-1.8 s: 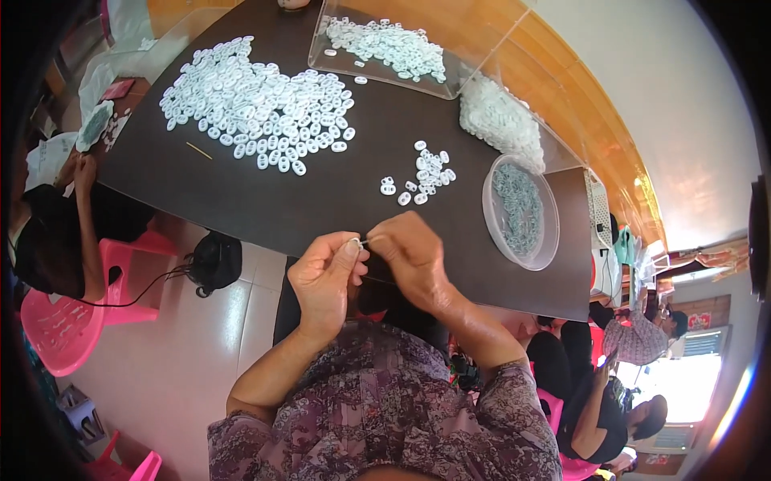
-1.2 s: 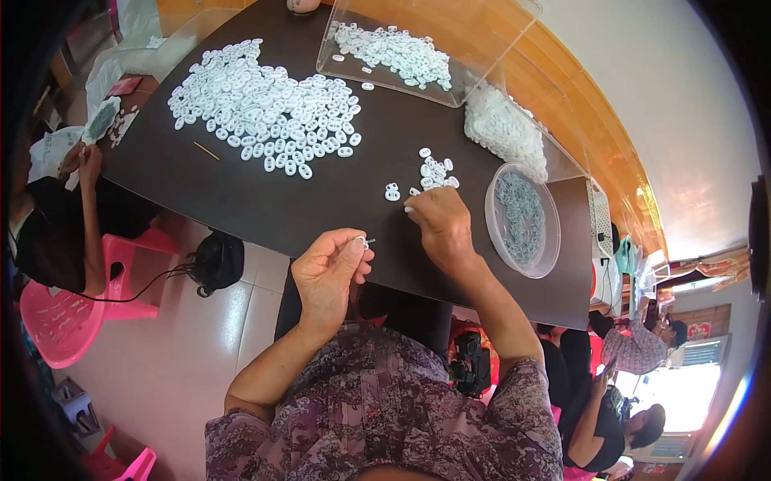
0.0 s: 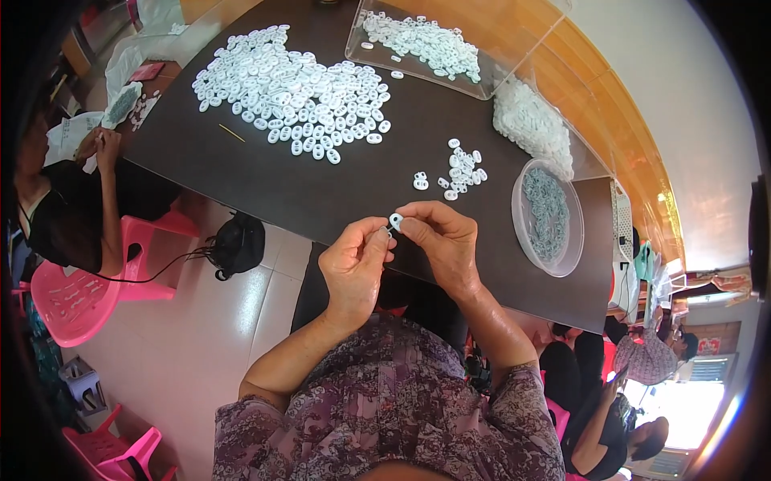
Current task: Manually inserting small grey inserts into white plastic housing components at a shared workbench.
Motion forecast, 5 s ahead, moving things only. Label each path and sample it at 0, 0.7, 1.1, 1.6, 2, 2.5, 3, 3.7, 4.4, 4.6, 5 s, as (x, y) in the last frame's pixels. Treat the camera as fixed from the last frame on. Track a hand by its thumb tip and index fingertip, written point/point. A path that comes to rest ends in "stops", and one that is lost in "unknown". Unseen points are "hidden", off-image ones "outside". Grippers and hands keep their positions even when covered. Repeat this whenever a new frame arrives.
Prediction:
small white plastic plunger: (388, 232) hidden hidden hidden (387, 248) (385, 252) (384, 254) (386, 257) (389, 251) hidden hidden
white oval two-hole housing: (395, 221) (390, 226) (391, 232) (389, 234) (387, 238) (383, 244) (381, 248) (384, 252) (389, 249) (462, 209) (573, 115)
left hand: (385, 232)/(387, 221) (385, 234)/(387, 210) (380, 236)/(383, 216) (379, 239)/(383, 219) (378, 243)/(377, 223) (372, 251)/(371, 232) (373, 253)/(375, 242) (374, 256)/(378, 244) (376, 250)/(380, 239) (399, 217)/(406, 201) (403, 182)/(419, 174)
right hand: (404, 225)/(400, 213) (397, 238)/(395, 217) (393, 246)/(394, 220) (393, 248)/(397, 228) (385, 252)/(393, 228) (373, 258)/(389, 230) (373, 260)/(386, 237) (378, 260)/(390, 242) (386, 250)/(393, 241) (467, 216)/(470, 211) (574, 114)/(576, 111)

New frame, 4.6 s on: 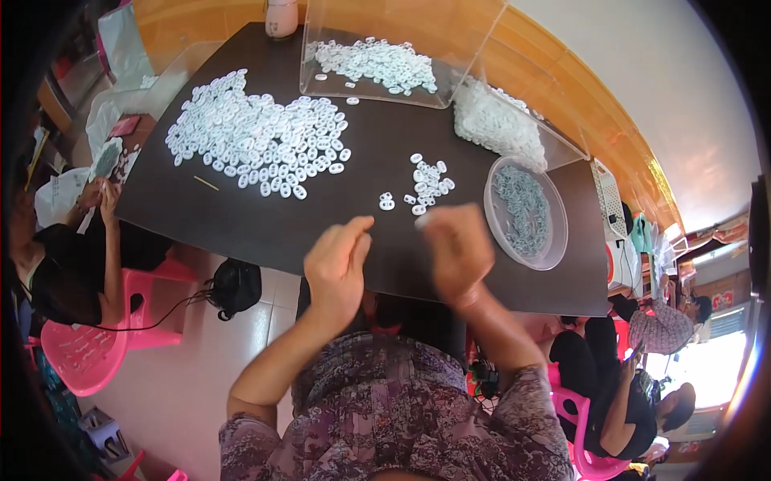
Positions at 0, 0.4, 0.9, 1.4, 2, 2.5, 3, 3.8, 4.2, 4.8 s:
white oval two-hole housing: (420, 222) (527, 103) hidden hidden hidden hidden hidden hidden hidden hidden
small white plastic plunger: (385, 197) (384, 195) (382, 213) (380, 234) (389, 259) hidden hidden hidden hidden hidden
small grey spring insert: hidden hidden hidden hidden hidden hidden (414, 225) (404, 213) (399, 208) (402, 203)
left hand: (365, 241)/(368, 224) (367, 204)/(381, 195) (378, 204)/(376, 195) (381, 239)/(378, 228) (392, 260)/(390, 255) (399, 256)/(403, 249) (410, 221)/(408, 224) (377, 204)/(380, 199) (392, 209)/(392, 206) (394, 206)/(391, 202)
right hand: (430, 228)/(430, 223) (529, 102)/(531, 97) (521, 99)/(520, 95) (500, 205)/(498, 201) (499, 208)/(500, 203) (491, 216)/(493, 207) (413, 232)/(417, 218) (415, 208)/(413, 197) (407, 211)/(406, 195) (404, 209)/(402, 199)

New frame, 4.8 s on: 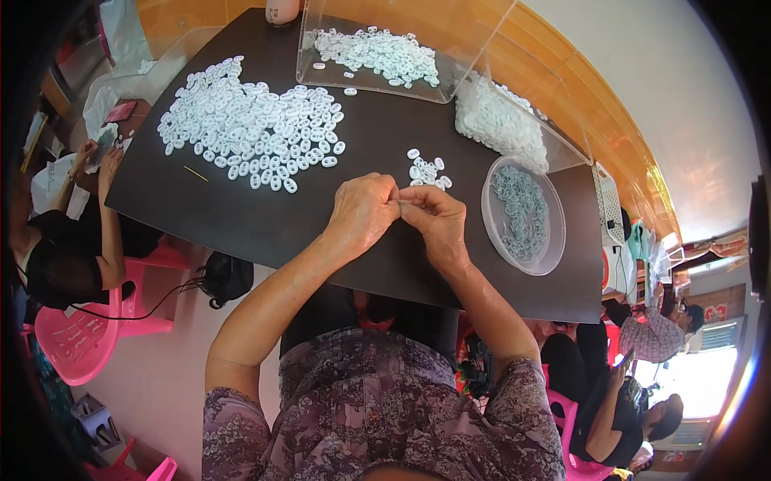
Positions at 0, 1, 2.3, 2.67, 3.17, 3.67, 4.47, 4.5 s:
small grey spring insert: (400, 201) hidden (367, 238) (364, 240) (362, 242) (359, 242) (352, 241) (352, 242)
left hand: (392, 204)/(389, 199) (389, 204)/(391, 202) (358, 242)/(364, 236) (355, 244)/(359, 238) (353, 246)/(356, 242) (355, 247)/(353, 244) (347, 244)/(349, 239) (347, 244)/(348, 240)
right hand: (402, 207)/(401, 197) (418, 192)/(423, 182) (376, 243)/(380, 226) (372, 245)/(376, 231) (369, 247)/(372, 234) (364, 248)/(367, 237) (357, 244)/(357, 241) (357, 245)/(357, 242)

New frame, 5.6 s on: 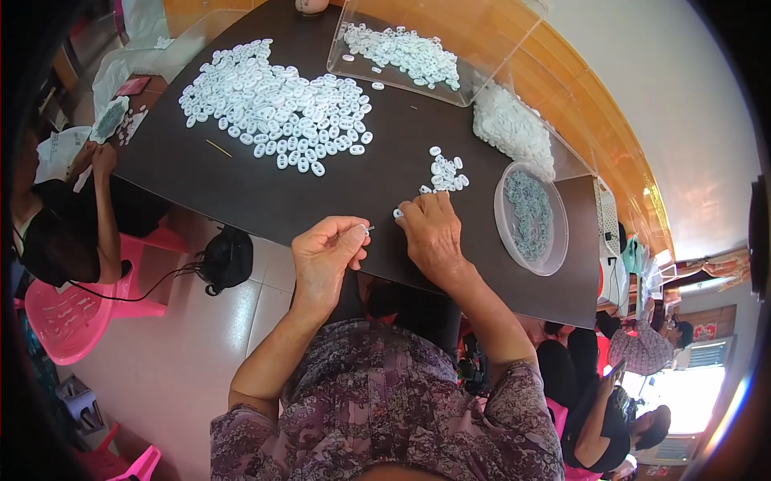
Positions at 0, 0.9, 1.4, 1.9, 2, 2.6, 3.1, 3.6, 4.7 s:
white oval two-hole housing: (398, 214) (388, 226) (385, 223) (378, 222) (377, 222) (371, 225) (370, 228) (373, 228) (375, 236)
left hand: (361, 226)/(366, 224) (367, 224)/(372, 218) (368, 230)/(368, 222) (367, 231)/(369, 225) (366, 232)/(367, 227) (364, 232)/(365, 228) (368, 233)/(367, 214) (367, 231)/(370, 211) (366, 241)/(369, 221)
right hand: (403, 219)/(406, 209) (390, 229)/(385, 217) (394, 217)/(386, 209) (386, 217)/(381, 212) (386, 217)/(381, 212) (379, 221)/(375, 214) (380, 228)/(376, 221) (378, 244)/(377, 219) (373, 248)/(379, 224)

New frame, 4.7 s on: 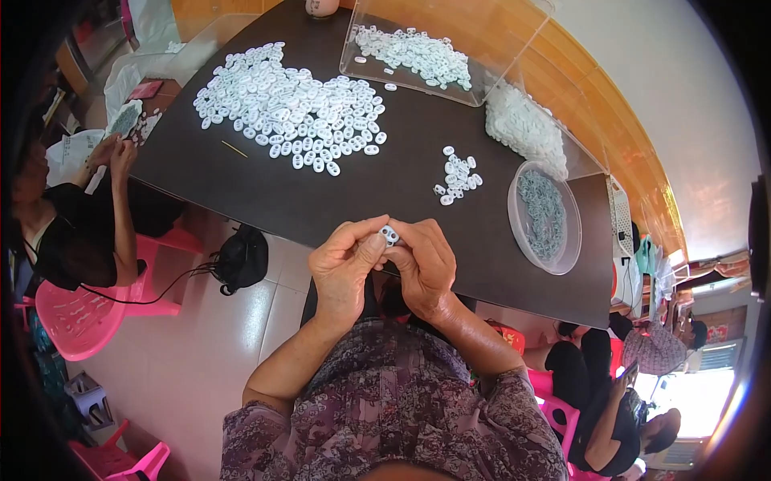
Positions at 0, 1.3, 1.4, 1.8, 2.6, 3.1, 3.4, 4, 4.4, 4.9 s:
white oval two-hole housing: (389, 234) (383, 241) (383, 241) (384, 244) (381, 249) (380, 247) (378, 245) stops
left hand: (381, 240)/(384, 219) (382, 251)/(381, 226) (383, 252)/(382, 227) (384, 254)/(385, 231) (380, 260)/(382, 235) (378, 260)/(380, 233) (378, 256)/(379, 230) (372, 257)/(375, 229) stops
right hand: (387, 246)/(393, 222) (397, 245)/(393, 234) (398, 246)/(392, 234) (398, 245)/(392, 239) (394, 249)/(388, 243) stops

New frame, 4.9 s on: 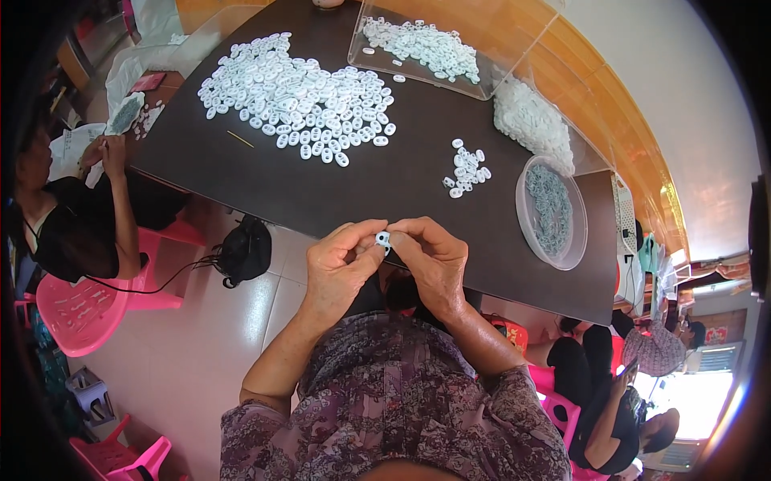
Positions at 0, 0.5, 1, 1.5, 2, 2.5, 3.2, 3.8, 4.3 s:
white oval two-hole housing: (383, 238) (384, 238) (388, 240) (390, 242) (388, 244) (385, 246) (384, 252) (396, 240) (574, 88)
left hand: (381, 251)/(385, 226) (381, 247)/(382, 225) (381, 247)/(386, 226) (381, 249)/(386, 228) (381, 250)/(386, 233) (374, 248)/(381, 235) (372, 253)/(380, 242) (379, 242)/(390, 227) (388, 211)/(392, 202)
right hand: (398, 238)/(393, 233) (392, 248)/(390, 232) (388, 257)/(394, 232) (386, 259)/(397, 232) (388, 256)/(397, 234) (379, 259)/(392, 236) (381, 255)/(392, 242) (396, 244)/(405, 230) (573, 90)/(577, 89)

